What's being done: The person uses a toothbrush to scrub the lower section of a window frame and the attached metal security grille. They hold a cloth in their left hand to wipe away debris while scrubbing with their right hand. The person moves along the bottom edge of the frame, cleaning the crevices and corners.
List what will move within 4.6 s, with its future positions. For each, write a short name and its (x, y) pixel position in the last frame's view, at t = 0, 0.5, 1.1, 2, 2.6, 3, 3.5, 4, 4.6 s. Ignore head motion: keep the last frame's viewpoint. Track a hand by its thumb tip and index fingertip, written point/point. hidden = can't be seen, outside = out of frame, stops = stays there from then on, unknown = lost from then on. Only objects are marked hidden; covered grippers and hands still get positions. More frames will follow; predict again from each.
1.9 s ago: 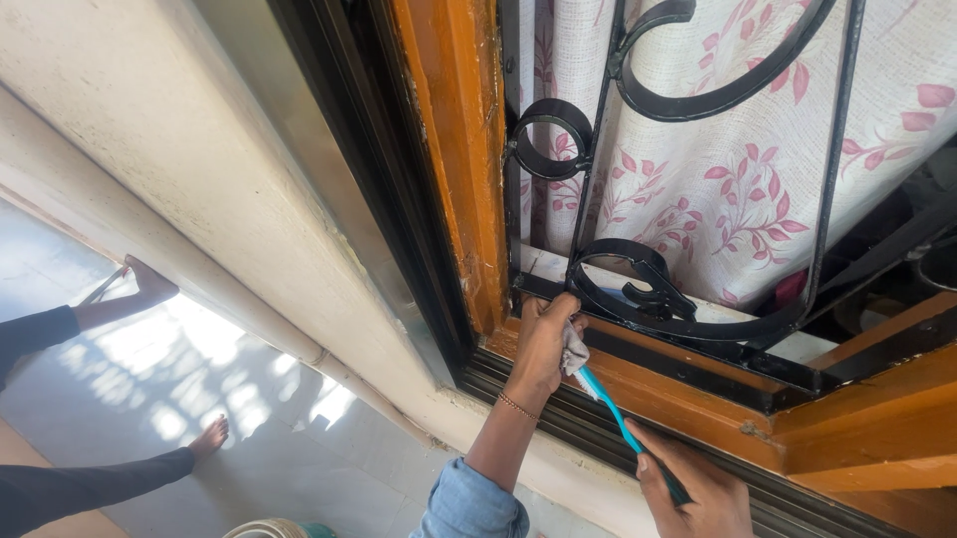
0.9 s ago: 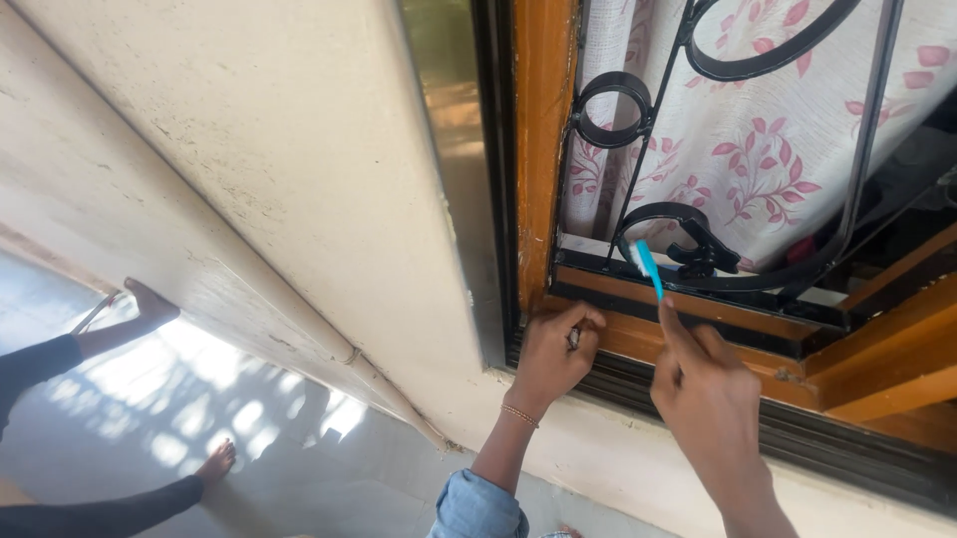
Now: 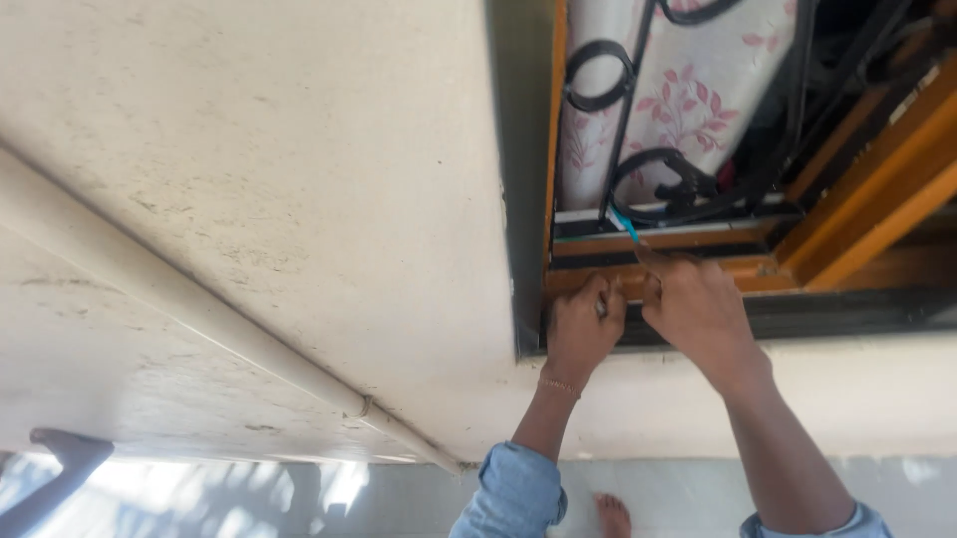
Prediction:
turquoise toothbrush: (634, 238) (633, 249) (591, 239) (655, 281) (599, 303) (637, 276) (676, 322) (626, 257) (616, 245)
small grey-white cloth: (601, 306) (614, 325) (617, 329) (621, 336) hidden hidden hidden hidden hidden
left hand: (617, 299)/(612, 301) (619, 315)/(618, 314) (611, 297)/(599, 294) (619, 323)/(620, 321) (609, 315)/(609, 318) (606, 314)/(604, 305) (620, 325)/(615, 317) (620, 326)/(615, 317) (616, 324)/(610, 325)
right hand: (657, 300)/(643, 265) (663, 301)/(647, 266) (626, 295)/(602, 260) (681, 310)/(666, 286) (642, 314)/(624, 303) (659, 292)/(645, 274) (686, 344)/(655, 335) (609, 264)/(604, 259) (608, 263)/(595, 248)

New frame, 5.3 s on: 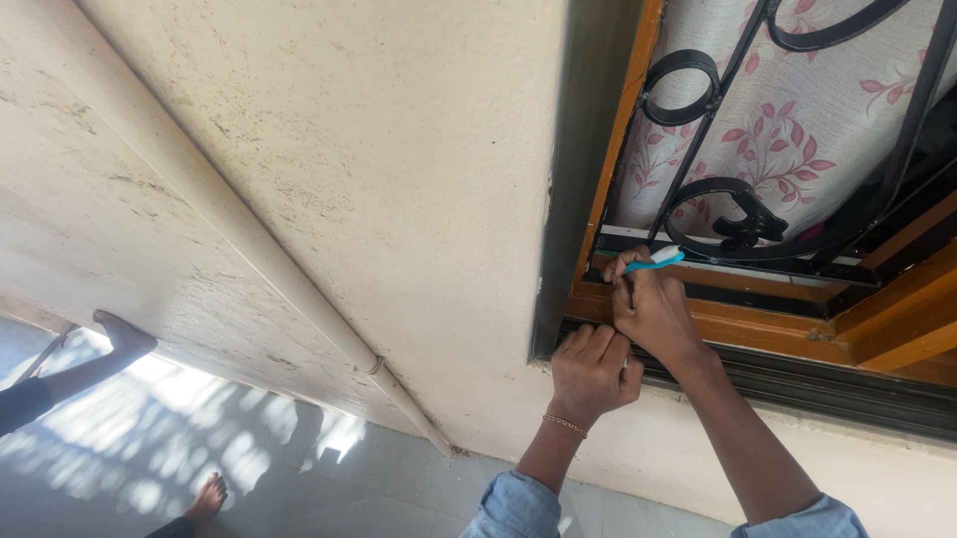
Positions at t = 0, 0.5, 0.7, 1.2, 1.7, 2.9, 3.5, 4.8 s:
turquoise toothbrush: (643, 265) (653, 262) (644, 265) (640, 265) (702, 322) (670, 299) stops
right hand: (622, 285)/(622, 269) (622, 280)/(622, 271) (622, 282)/(618, 272) (622, 284)/(615, 267) (648, 317)/(649, 310) (617, 295)/(615, 282) stops

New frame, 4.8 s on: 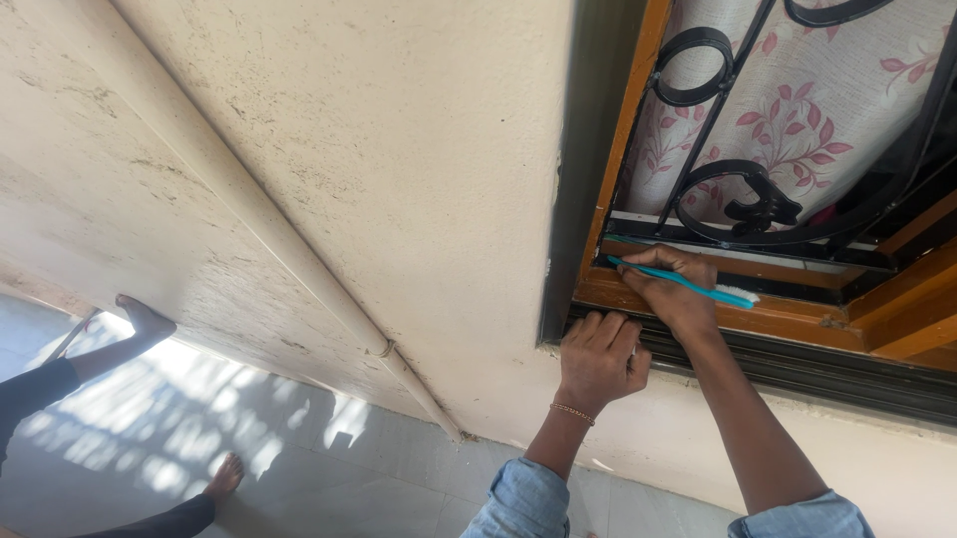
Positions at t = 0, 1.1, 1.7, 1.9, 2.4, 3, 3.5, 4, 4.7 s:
left hand: (635, 342)/(631, 335) (634, 341)/(630, 335) (634, 343)/(631, 336) (634, 343)/(630, 336) (634, 343)/(631, 336) (635, 344)/(629, 339) (629, 328)/(621, 297) (627, 321)/(615, 287) (629, 326)/(613, 290)

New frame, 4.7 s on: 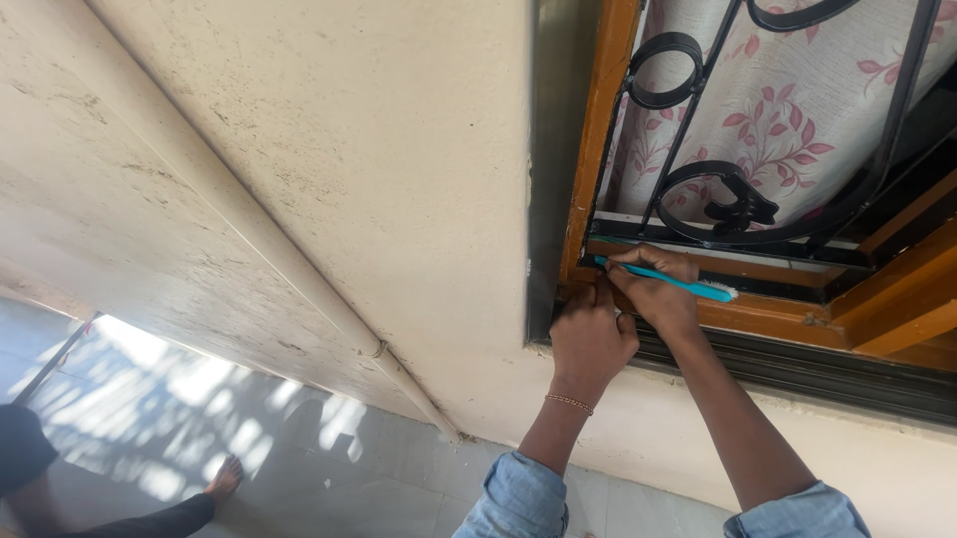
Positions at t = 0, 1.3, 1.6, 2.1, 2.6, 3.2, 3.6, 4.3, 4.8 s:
turquoise toothbrush: (664, 278) (702, 315) (734, 294) (677, 263) (675, 255) (674, 316) (729, 285) (764, 306) (817, 262)
left hand: (617, 320)/(601, 285) (612, 326)/(606, 318) (616, 335)/(610, 328) (614, 339)/(612, 333) (617, 341)/(614, 331) (614, 343)/(612, 335) (614, 341)/(619, 335) (611, 355)/(615, 347) (610, 355)/(613, 348)
right hand: (610, 268)/(611, 261) (642, 289)/(642, 281) (694, 332)/(692, 310) (707, 326)/(694, 276) (702, 321)/(690, 268) (708, 380)/(688, 321) (753, 344)/(754, 295) (788, 342)/(787, 311) (822, 308)/(816, 287)

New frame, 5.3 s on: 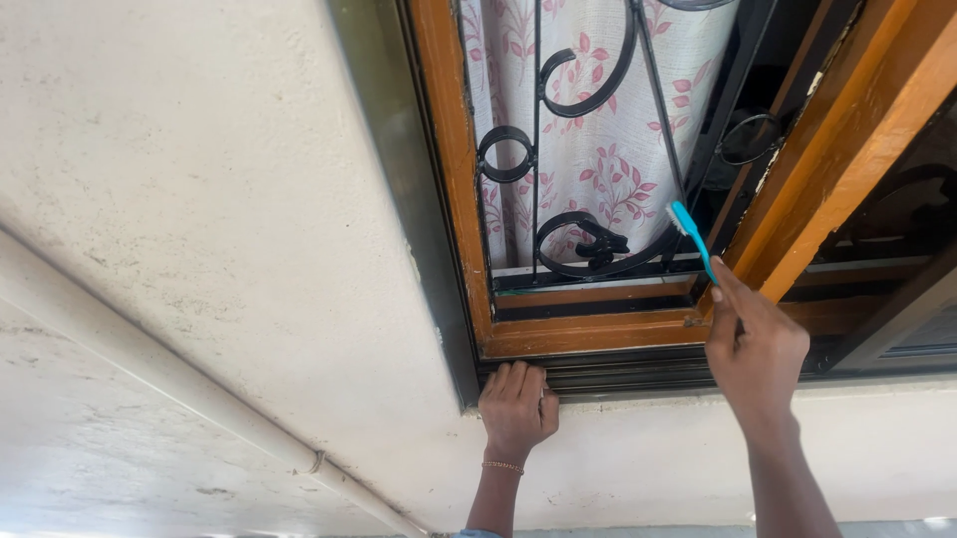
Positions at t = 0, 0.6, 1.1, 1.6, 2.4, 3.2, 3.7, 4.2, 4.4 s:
turquoise toothbrush: (701, 248) (700, 236) (709, 274) (685, 306) (704, 285) (787, 188) (813, 171) (812, 139) (807, 151)
left hand: (537, 390)/(538, 388) (535, 388)/(536, 387) (537, 389)/(539, 385) (536, 388)/(537, 386) (530, 378)/(530, 377) (567, 65)/(525, 28) (573, 67)/(539, 34) (561, 82)/(534, 44) (559, 85)/(535, 45)
right hand: (729, 290)/(720, 262) (706, 280)/(710, 251) (713, 323)/(713, 294) (698, 350)/(690, 323) (713, 330)/(706, 306) (800, 220)/(776, 191) (845, 223)/(845, 176) (841, 220)/(835, 166) (854, 225)/(827, 175)

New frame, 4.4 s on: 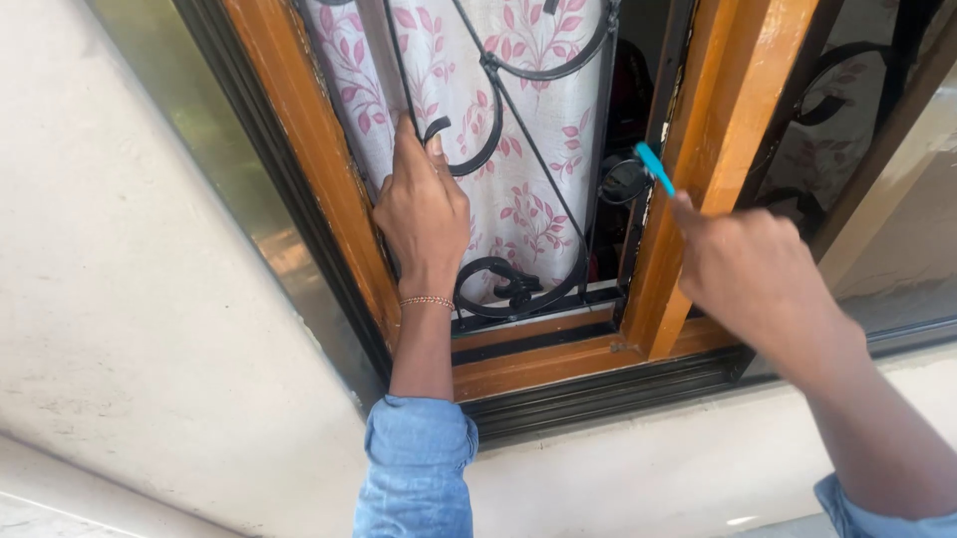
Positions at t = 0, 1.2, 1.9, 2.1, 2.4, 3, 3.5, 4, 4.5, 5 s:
turquoise toothbrush: (664, 179) (622, 189) (622, 193) (631, 179) (672, 200) (653, 183) (688, 191) (620, 178) (643, 213) (615, 177)
left hand: (434, 146)/(407, 114) (441, 158)/(411, 124) (434, 153)/(409, 123) (435, 155)/(411, 124) (436, 153)/(410, 123) (435, 161)/(408, 128) (437, 160)/(411, 128) (437, 158)/(413, 129) (434, 164)/(411, 129) (439, 165)/(413, 131)
right hand: (713, 240)/(686, 198) (675, 230)/(661, 204) (673, 252)/(646, 196) (692, 223)/(662, 185) (745, 230)/(726, 216) (703, 233)/(681, 187) (754, 216)/(732, 200) (676, 215)/(670, 189) (648, 227)/(653, 212) (664, 233)/(638, 180)

